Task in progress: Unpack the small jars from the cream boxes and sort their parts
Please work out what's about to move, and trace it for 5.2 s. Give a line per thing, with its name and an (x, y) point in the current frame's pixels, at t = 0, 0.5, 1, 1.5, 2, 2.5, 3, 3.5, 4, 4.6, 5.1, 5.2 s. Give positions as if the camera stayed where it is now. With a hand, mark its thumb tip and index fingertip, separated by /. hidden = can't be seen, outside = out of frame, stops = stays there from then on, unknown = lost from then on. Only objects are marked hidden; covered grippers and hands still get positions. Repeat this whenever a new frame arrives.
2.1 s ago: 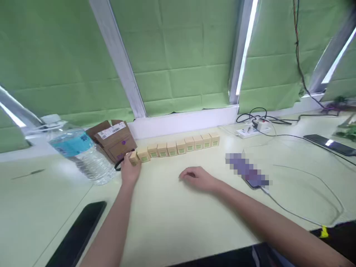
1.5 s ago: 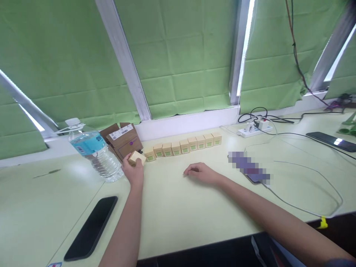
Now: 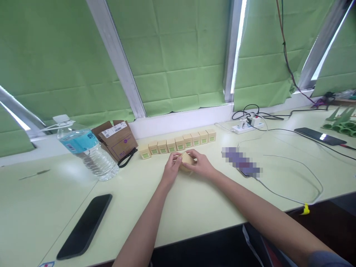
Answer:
left hand: (181, 156)/(182, 155) (185, 160)/(184, 156) (186, 162)/(183, 154) (185, 163)/(186, 153) (174, 155)/(178, 153) (168, 152)/(171, 154) (182, 158)/(175, 151) (186, 162)/(185, 157) (185, 161)/(184, 157) (182, 159)/(184, 154) stops
right hand: (183, 164)/(185, 155) (183, 175)/(182, 154) (184, 172)/(182, 151) (187, 171)/(180, 155) (187, 172)/(181, 154) (184, 175)/(180, 160) (184, 172)/(182, 157) (184, 168)/(180, 156) (186, 164)/(181, 158) (188, 160)/(182, 155) stops

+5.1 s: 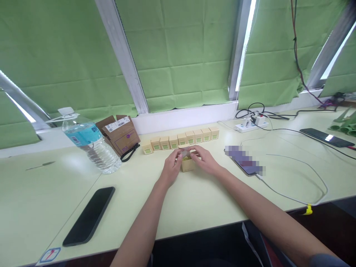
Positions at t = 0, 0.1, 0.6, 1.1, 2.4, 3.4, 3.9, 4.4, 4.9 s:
small cream box with green label: (187, 163) (187, 163) (187, 159) (186, 158) (185, 155) (180, 154) (186, 157) (186, 157) (183, 155)
small green and white jar: hidden hidden hidden hidden (190, 154) (196, 167) (196, 164) (196, 161) (196, 159)
left hand: (183, 155)/(185, 151) (183, 155)/(185, 152) (190, 162)/(187, 152) (190, 163)/(190, 152) (187, 162)/(187, 150) (184, 159)/(181, 148) stops
right hand: (192, 154)/(186, 152) (191, 155)/(188, 152) (193, 155)/(185, 156) (191, 158)/(188, 159) (193, 150)/(191, 152) (192, 158)/(185, 157) (190, 167)/(190, 167) (190, 165)/(189, 164) (190, 159)/(189, 158)

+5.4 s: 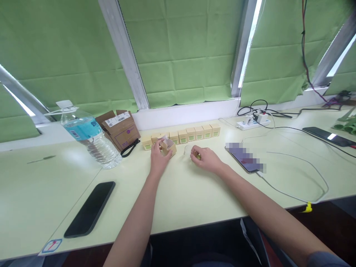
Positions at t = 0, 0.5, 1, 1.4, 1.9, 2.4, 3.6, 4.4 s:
small cream box with green label: (168, 148) (168, 149) (180, 154) (180, 153) (145, 148) (133, 146) (136, 141) (136, 141)
clear plastic cap: (187, 151) (187, 151) (187, 151) (187, 151) (187, 151) (187, 151) (191, 154) (173, 150)
left hand: (171, 150)/(164, 140) (176, 152)/(163, 136) (170, 144)/(173, 145) (183, 155)/(179, 147) (147, 149)/(137, 144) (136, 148)/(130, 144) (195, 164)/(195, 159) (175, 152)/(173, 151)
right hand: (193, 156)/(192, 157) (195, 157)/(194, 157) (195, 157)/(195, 157) (195, 156)/(195, 157) (196, 156)/(196, 158) (195, 157)/(195, 159) (193, 158)/(194, 152) (199, 160)/(193, 148)

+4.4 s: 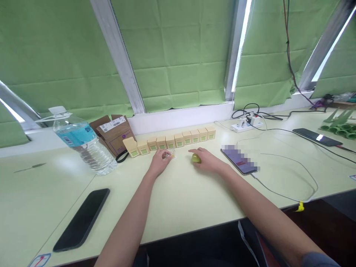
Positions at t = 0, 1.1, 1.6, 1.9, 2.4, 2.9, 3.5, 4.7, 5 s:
small cream box with green label: (143, 148) (142, 147) (145, 146) (146, 149) (149, 156) (178, 144) (186, 152) (181, 151) (183, 150)
small green and white jar: (196, 159) (185, 171) stops
left hand: (171, 156)/(170, 155) (148, 150)/(142, 145) (150, 147)/(142, 142) (150, 148)/(143, 146) (153, 157)/(147, 155) (182, 145)/(176, 140) (186, 154)/(182, 146) (174, 148)/(177, 150) (176, 150)/(178, 148)
right hand: (196, 164)/(189, 151) (184, 164)/(180, 162) (186, 157)/(181, 162) (186, 157)/(183, 163) (187, 156)/(184, 162) (186, 159)/(185, 146) (184, 160)/(185, 146) (190, 153)/(187, 143) (191, 153)/(187, 144)

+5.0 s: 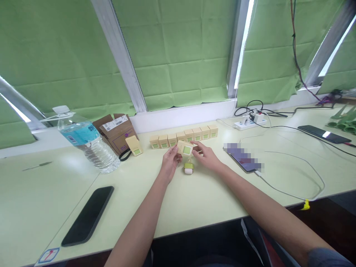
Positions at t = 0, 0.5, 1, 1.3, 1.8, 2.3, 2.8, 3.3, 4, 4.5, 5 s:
small cream box with green label: (185, 148) (185, 149) (185, 150) (186, 150) (188, 150) (186, 151) (186, 150) (187, 148) (193, 146) (191, 153) (190, 150)
left hand: (178, 148)/(180, 146) (178, 148)/(180, 147) (180, 149)/(180, 145) (181, 150)/(178, 146) (184, 153)/(179, 149) (188, 157)/(181, 152) (190, 157)/(180, 152) (188, 153)/(174, 145) (178, 149)/(176, 147) (190, 161)/(184, 144) (189, 156)/(184, 146)
right hand: (193, 151)/(189, 142) (192, 153)/(189, 144) (192, 153)/(189, 144) (192, 152)/(188, 142) (190, 154)/(189, 142) (190, 156)/(187, 142) (190, 153)/(188, 141) (191, 151)/(190, 139) (197, 144)/(195, 140) (196, 143)/(195, 144) (194, 145)/(192, 148)

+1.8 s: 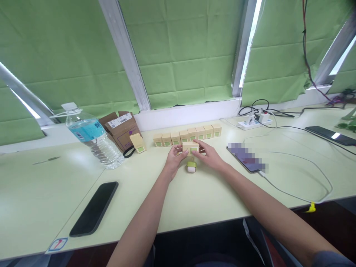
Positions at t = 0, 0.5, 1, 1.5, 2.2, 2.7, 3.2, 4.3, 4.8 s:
left hand: (187, 151)/(182, 147) (191, 156)/(184, 150) (193, 155)/(183, 150) (191, 151)/(177, 143) (181, 147)/(179, 145) (193, 159)/(187, 142) (192, 154)/(187, 144) (191, 153)/(189, 145) (192, 155)/(190, 142)
right hand: (193, 152)/(192, 140) (192, 154)/(190, 140) (193, 151)/(191, 139) (194, 149)/(193, 137) (200, 142)/(199, 139) (199, 142)/(198, 143) (197, 144)/(195, 146) (192, 152)/(190, 143) (195, 148)/(193, 145)

